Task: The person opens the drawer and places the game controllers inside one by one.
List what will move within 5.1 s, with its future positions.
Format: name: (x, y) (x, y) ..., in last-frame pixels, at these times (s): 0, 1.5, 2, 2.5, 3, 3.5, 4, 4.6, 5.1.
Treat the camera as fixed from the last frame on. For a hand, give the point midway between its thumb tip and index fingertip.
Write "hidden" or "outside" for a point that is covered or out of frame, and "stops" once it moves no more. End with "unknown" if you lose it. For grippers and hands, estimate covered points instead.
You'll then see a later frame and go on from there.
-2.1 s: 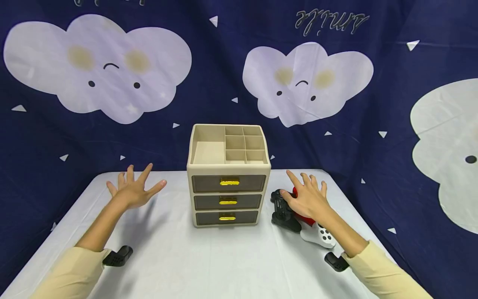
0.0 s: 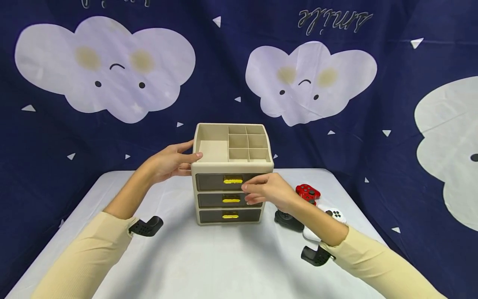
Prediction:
translucent gray drawer with gold handle: (232, 182) (232, 179) (233, 175) (232, 173) (232, 178) (233, 189) (233, 196) (235, 197) (237, 197)
right hand: (243, 189) (238, 178) (238, 175) (237, 172) (238, 181) (241, 198) (242, 209) (245, 213) (265, 186)

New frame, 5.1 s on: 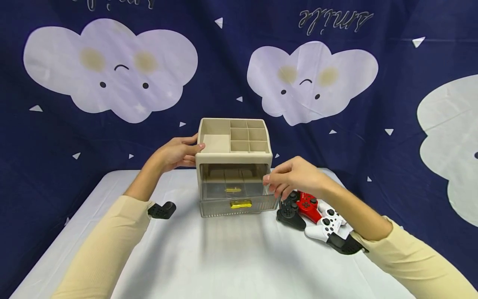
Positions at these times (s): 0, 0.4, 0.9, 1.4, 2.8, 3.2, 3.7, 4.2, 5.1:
white game controller: (327, 223) (327, 223) (327, 223) (327, 223) (327, 223) (327, 223) (321, 221) (321, 221) (337, 213)
right hand: (266, 184) (290, 165) (300, 173) (305, 177) (334, 208) (335, 216) (330, 221) (328, 217) (349, 215)

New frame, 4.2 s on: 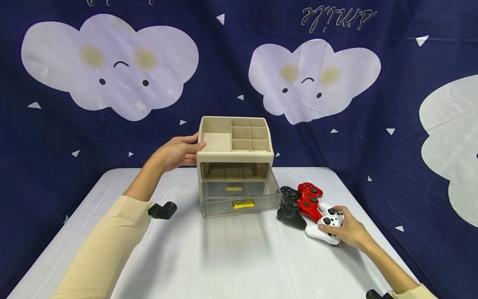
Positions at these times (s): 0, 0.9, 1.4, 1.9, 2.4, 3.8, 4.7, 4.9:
white game controller: (328, 223) (342, 215) (343, 215) (343, 213) (343, 213) (335, 166) (272, 149) (257, 155)
right hand: (328, 217) (350, 215) (350, 218) (352, 217) (352, 219) (346, 172) (285, 154) (272, 158)

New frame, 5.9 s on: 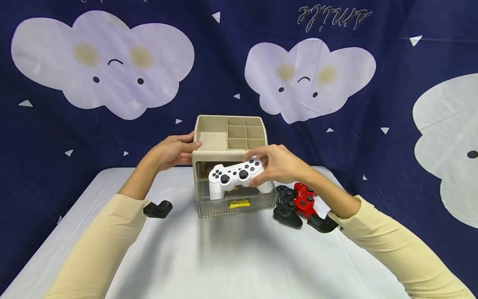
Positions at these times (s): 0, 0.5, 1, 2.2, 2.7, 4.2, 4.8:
right hand: (247, 175) (248, 177) (247, 179) (245, 184) (246, 183) (267, 182) (264, 182)

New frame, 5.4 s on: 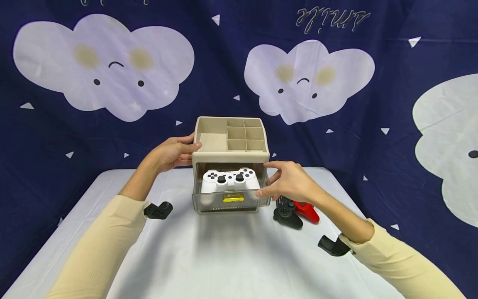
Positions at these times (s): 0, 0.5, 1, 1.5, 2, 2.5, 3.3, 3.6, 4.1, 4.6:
translucent gray drawer with gold handle: (232, 191) (233, 191) (232, 187) (231, 186) (231, 184) (230, 181) (231, 177) stops
right hand: (261, 179) (261, 179) (260, 176) (259, 175) (260, 172) (259, 164) (258, 161) (259, 161) (263, 176) (263, 173)

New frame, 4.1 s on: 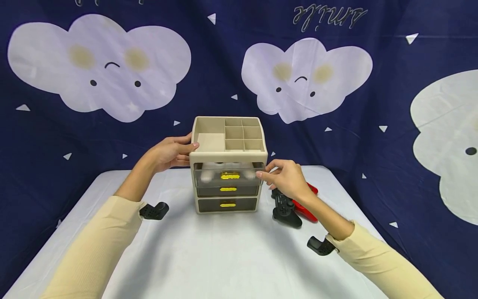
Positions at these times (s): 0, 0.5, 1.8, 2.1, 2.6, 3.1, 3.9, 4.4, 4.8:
right hand: (261, 176) (261, 172) (257, 166) (256, 166) (257, 166) (261, 179) (241, 190) (236, 191) (233, 190)

